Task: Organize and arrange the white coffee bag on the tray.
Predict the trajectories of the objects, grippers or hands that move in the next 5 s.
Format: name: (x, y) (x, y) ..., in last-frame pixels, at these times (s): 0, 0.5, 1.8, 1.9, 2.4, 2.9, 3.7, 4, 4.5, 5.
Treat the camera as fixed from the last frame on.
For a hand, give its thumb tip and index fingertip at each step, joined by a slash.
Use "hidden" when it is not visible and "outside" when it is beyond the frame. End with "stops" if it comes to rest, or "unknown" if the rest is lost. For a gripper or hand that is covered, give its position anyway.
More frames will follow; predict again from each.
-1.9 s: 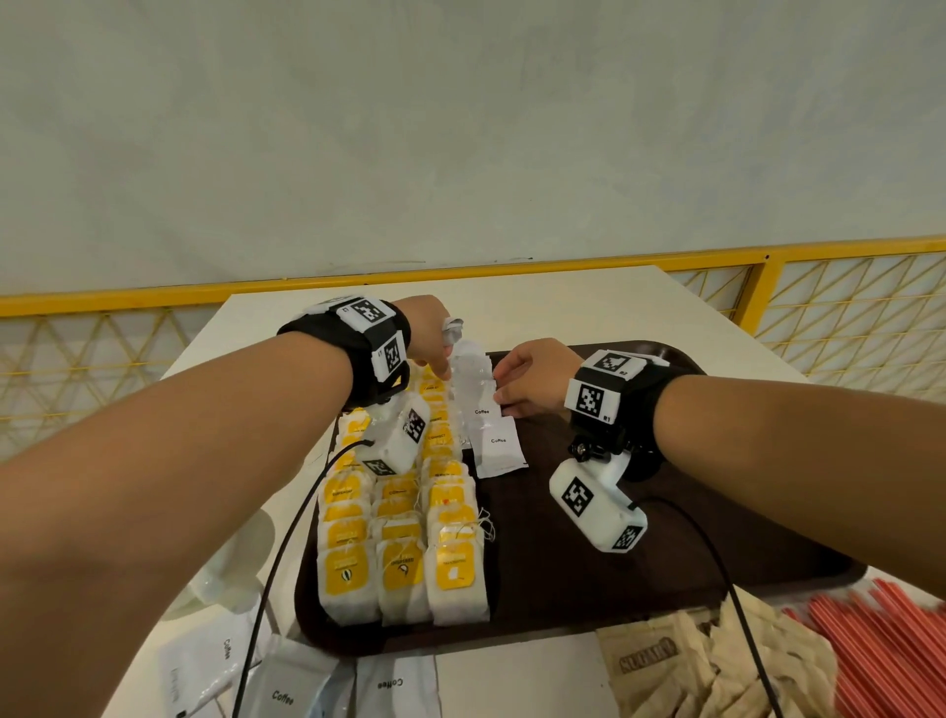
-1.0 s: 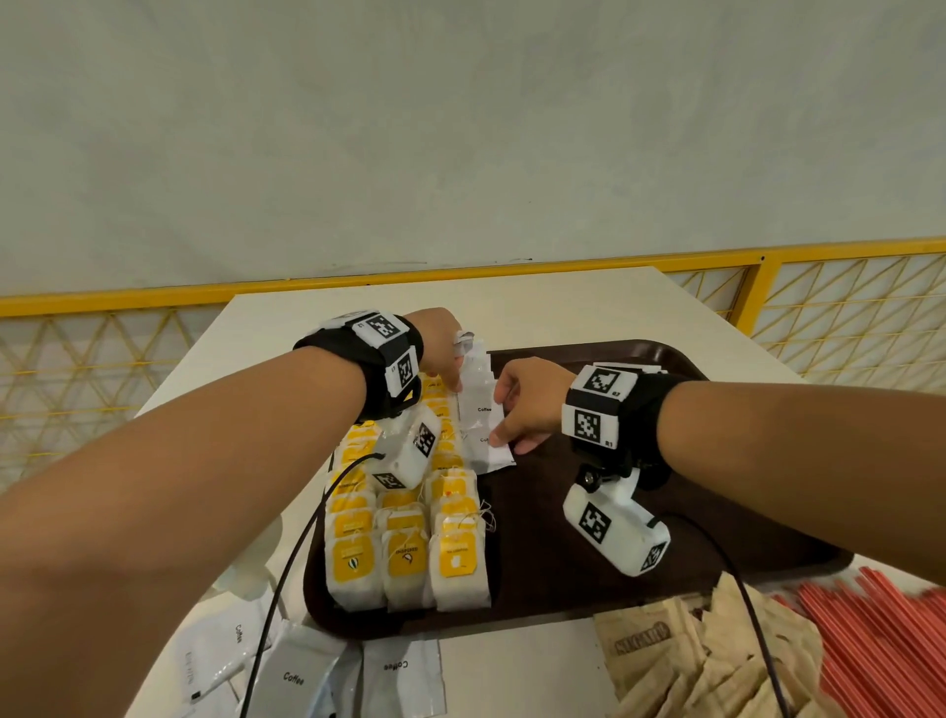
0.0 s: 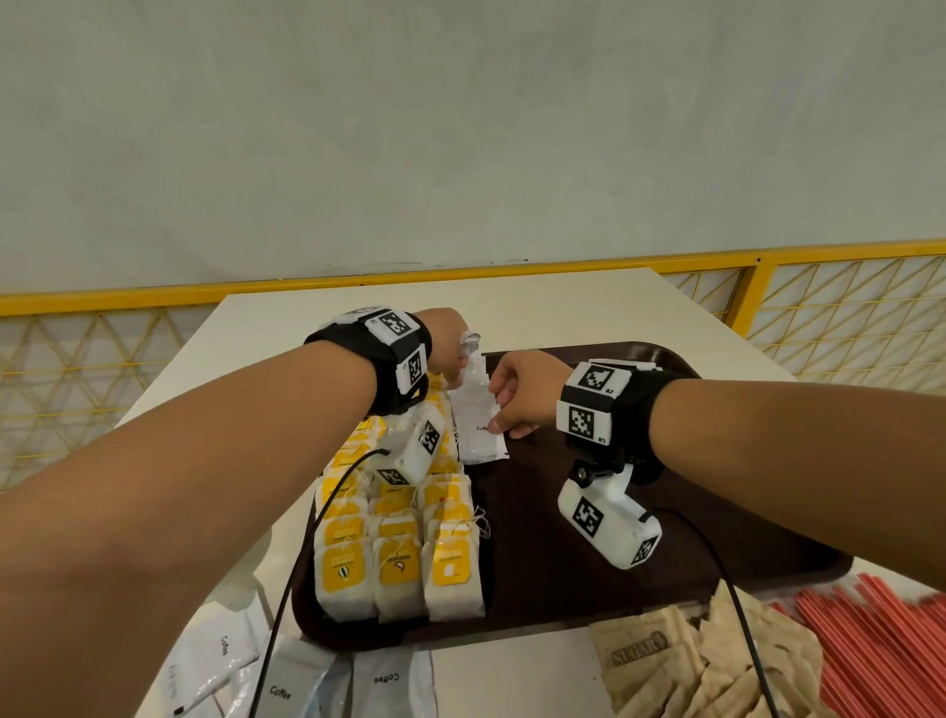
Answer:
white coffee packet: (470, 342) (466, 344) (439, 301) (436, 303) (506, 380) (496, 441) (495, 476) (492, 471) stops
left hand: (460, 377)/(454, 368) (457, 379)/(449, 368) (462, 306)/(438, 332) (459, 266)/(454, 311) (480, 339)/(484, 350) (476, 405)/(470, 406) (466, 400)/(457, 397) (474, 421)/(462, 415) (459, 407)/(442, 389) (465, 413)/(451, 392)
right hand: (488, 430)/(490, 397) (489, 421)/(494, 392) (489, 358)/(479, 351) (472, 342)/(469, 326) (506, 379)/(501, 378) (490, 436)/(504, 434) (499, 455)/(509, 422) (502, 484)/(505, 435) (502, 465)/(504, 427) (500, 431)/(504, 412)

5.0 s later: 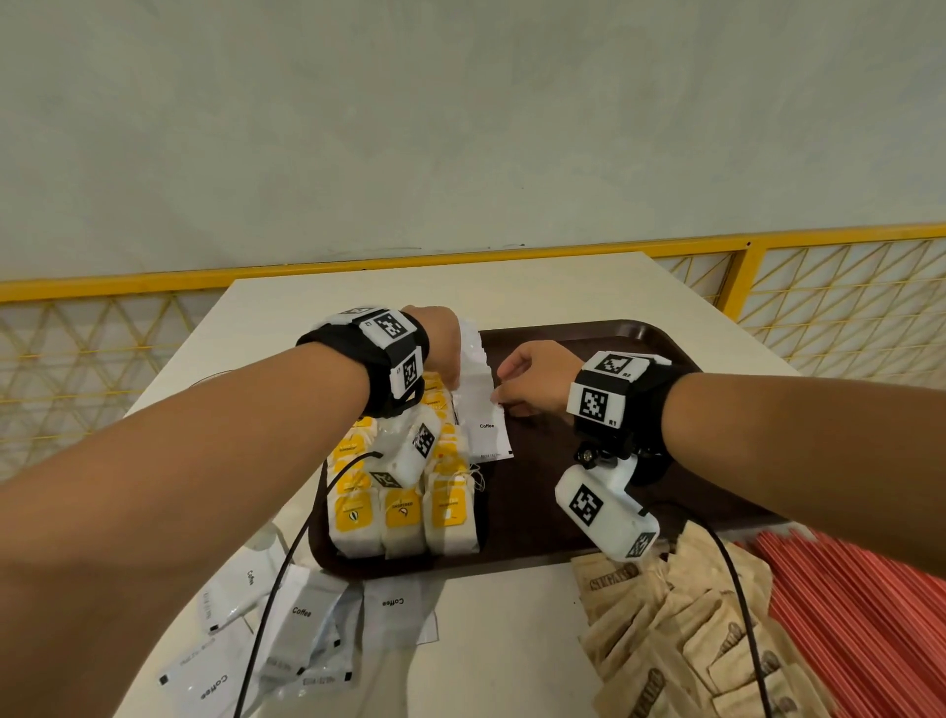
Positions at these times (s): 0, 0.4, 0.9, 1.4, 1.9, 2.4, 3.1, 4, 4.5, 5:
bunch of white coffee packets: (306, 626) (306, 626) (306, 626) (306, 626) (306, 626) (306, 626) (306, 626) (292, 638) (333, 630) (394, 583)
white coffee packet: (401, 611) (401, 611) (401, 611) (401, 611) (401, 611) (401, 611) (401, 611) (388, 618) (453, 646) (499, 524)
left hand: (463, 383)/(449, 365) (465, 378)/(450, 364) (465, 392)/(451, 379) (472, 387)/(454, 372) (471, 376)/(449, 370) (460, 373)/(449, 372) (383, 280)/(403, 288) (314, 692)/(350, 610) (321, 701)/(329, 647) (384, 629)/(370, 600)
right hand: (494, 399)/(498, 381) (501, 384)/(493, 368) (488, 440)/(491, 393) (485, 428)/(493, 385) (493, 425)/(495, 382) (481, 429)/(494, 382) (432, 387)/(425, 357) (408, 702)/(376, 621) (433, 714)/(433, 651) (446, 542)/(413, 544)

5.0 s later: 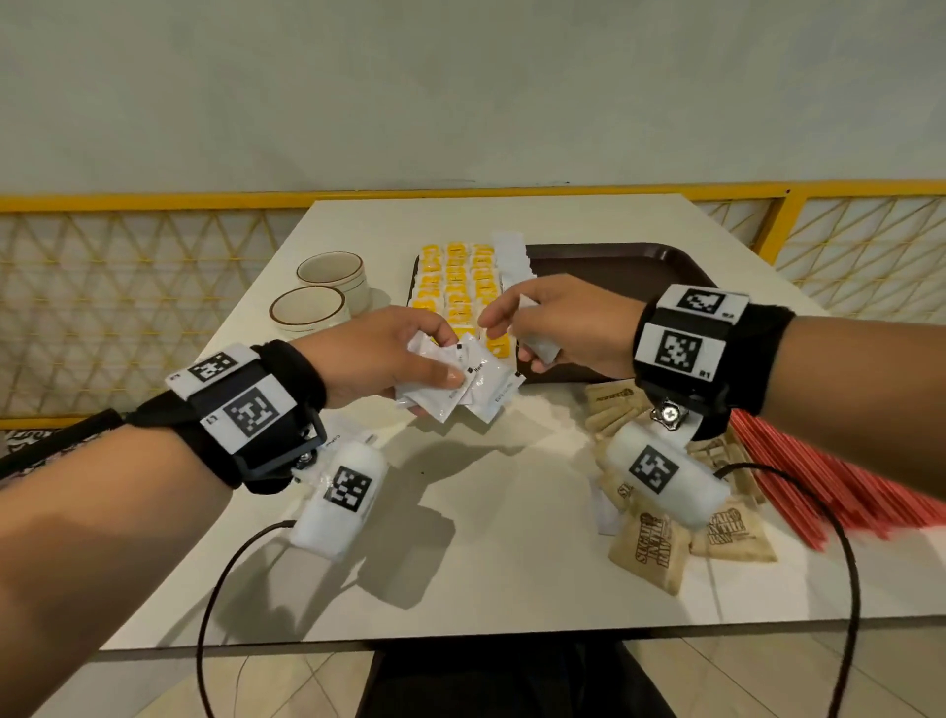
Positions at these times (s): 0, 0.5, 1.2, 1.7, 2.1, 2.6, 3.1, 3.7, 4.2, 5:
bunch of white coffee packets: (461, 378) (494, 409) (581, 446) (462, 347) (503, 237) (566, 214) (563, 208) (561, 197) (545, 198) (551, 216)
white coffee packet: (538, 333) (593, 359) (641, 372) (591, 386) (596, 288) (688, 204) (656, 225) (631, 233) (662, 219) (642, 232)
white coffee packet: (606, 508) (606, 508) (602, 502) (504, 399) (544, 281) (655, 171) (618, 195) (589, 214) (608, 204) (593, 221)
left hand: (463, 377)/(454, 359) (497, 433)/(516, 441) (604, 489)/(576, 484) (493, 388)/(481, 391) (547, 264)/(544, 260) (575, 207)/(602, 153) (577, 188)/(600, 152) (591, 166)/(602, 176) (574, 201)/(585, 146) (585, 209)/(598, 217)
right hand: (503, 333)/(481, 334) (563, 350)/(563, 344) (620, 361)/(613, 355) (566, 386)/(557, 368) (562, 281)/(566, 255) (664, 165)/(679, 157) (626, 194)/(637, 182) (602, 211)/(607, 189) (633, 192)/(639, 178) (613, 202)/(617, 189)

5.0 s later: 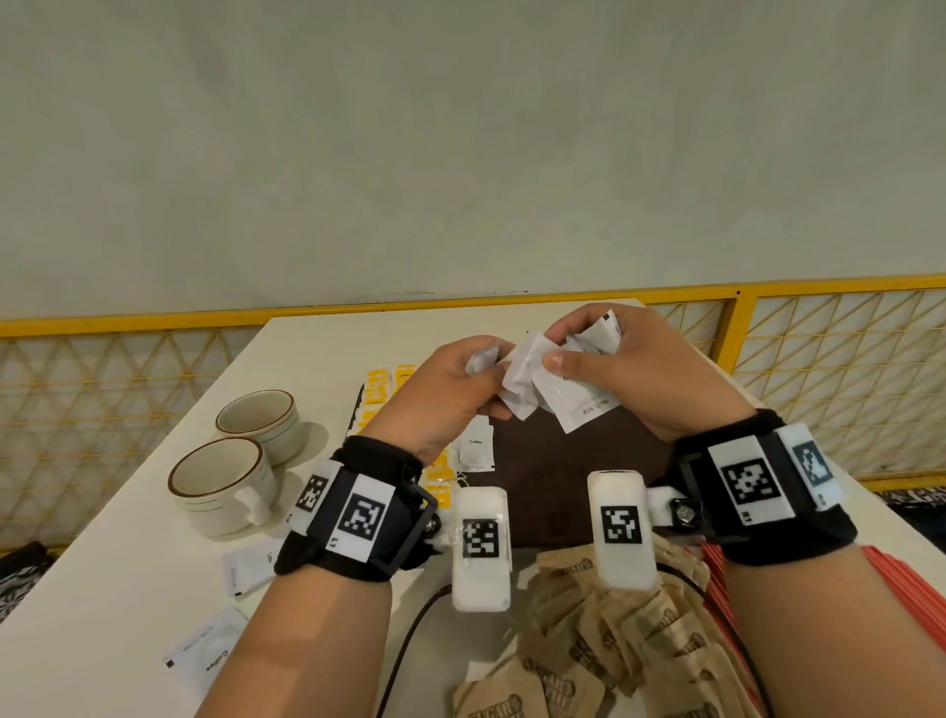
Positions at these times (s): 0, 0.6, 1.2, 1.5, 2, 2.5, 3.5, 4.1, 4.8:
bunch of white coffee packets: (483, 363) (457, 368) (490, 393) (466, 368) (453, 342) (470, 337) (459, 361) (476, 368) (496, 392)
white coffee packet: (579, 383) (575, 392) (564, 402) (560, 362) (543, 389) (569, 358) (573, 340) (535, 334) (504, 389)
white coffee packet: (523, 376) (524, 380) (516, 390) (511, 336) (494, 368) (493, 340) (469, 371) (483, 375) hidden
left hand: (514, 361)/(531, 367) (466, 316)/(498, 346) (503, 329)/(526, 378) (436, 287)/(513, 332) (468, 308)/(491, 312) (488, 329)/(484, 322) (486, 342)/(495, 337) (472, 309)/(504, 335) (502, 329)/(541, 358)
right hand: (543, 356)/(545, 344) (537, 364)/(526, 338) (525, 379)/(519, 369) (540, 319)/(537, 313) (511, 357)/(509, 349) (539, 334)/(542, 308) (551, 330)/(555, 294) (569, 337)/(550, 332) (540, 385)/(528, 411)

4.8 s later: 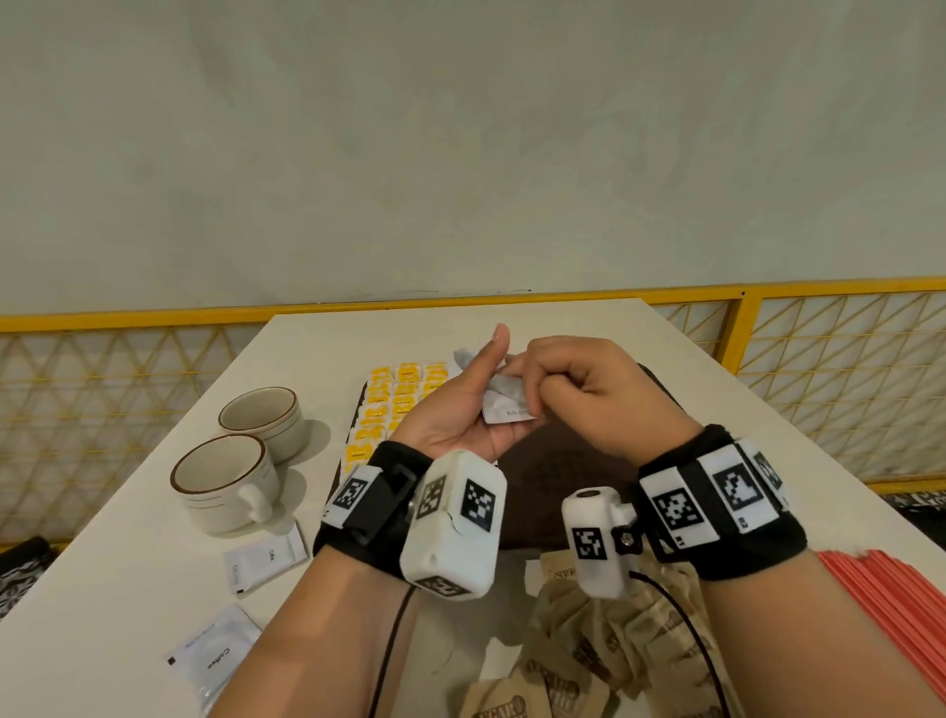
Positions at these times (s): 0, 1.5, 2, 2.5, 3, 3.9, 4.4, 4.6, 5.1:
bunch of white coffee packets: (501, 391) (508, 391) (509, 398) (413, 350) (466, 386) (471, 386) (463, 374) (466, 379) (459, 352)
white coffee packet: (510, 388) hidden hidden (511, 365) (486, 447) (481, 454) stops
left hand: (508, 328)/(548, 357) (556, 413)/(558, 390) (546, 388)/(557, 398) (464, 354)/(452, 358) (464, 424)/(466, 415) (459, 426)/(461, 415) (454, 411)/(453, 406) (459, 415)/(453, 407) (490, 367)/(468, 381)
right hand: (547, 384)/(534, 410) (535, 383)/(517, 352) (533, 397)/(527, 376) (523, 363)/(520, 349) (500, 447)/(496, 431) (491, 459)/(498, 433) (486, 455)/(494, 428) (484, 456)/(490, 432) (485, 447)/(498, 421)

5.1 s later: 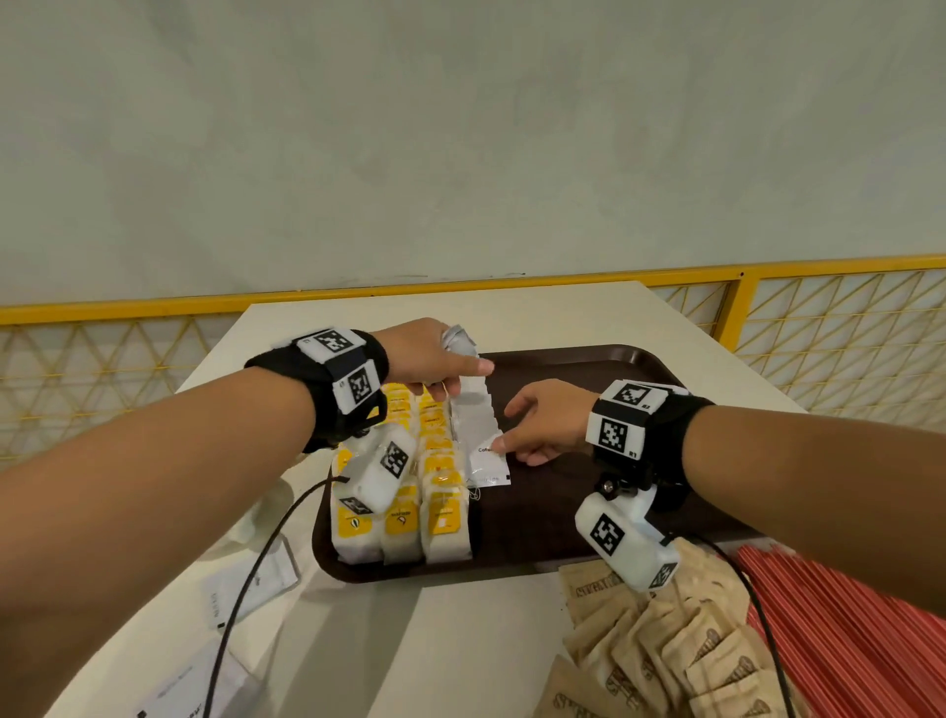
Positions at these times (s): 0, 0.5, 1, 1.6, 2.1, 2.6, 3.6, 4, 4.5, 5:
bunch of white coffee packets: (460, 345) (474, 373) (498, 383) (516, 463) (500, 485) (493, 489) (493, 491) (494, 494) (494, 496) (490, 505)
left hand: (495, 361)/(470, 376) (464, 297)/(516, 372) (489, 326)/(500, 350) (482, 438)/(486, 429) (475, 442)/(478, 439) (470, 440)/(474, 437) (461, 433)/(462, 430) (473, 443)/(468, 434) (462, 428)/(462, 427) (323, 456)/(333, 457)
right hand: (490, 448)/(502, 418) (480, 368)/(486, 349) (496, 369)/(503, 364) (513, 451)/(521, 448) (501, 478)/(514, 452) (501, 493)/(510, 457) (511, 487)/(515, 463) (510, 477)/(515, 452) (509, 483)/(517, 454) (436, 457)/(430, 449)

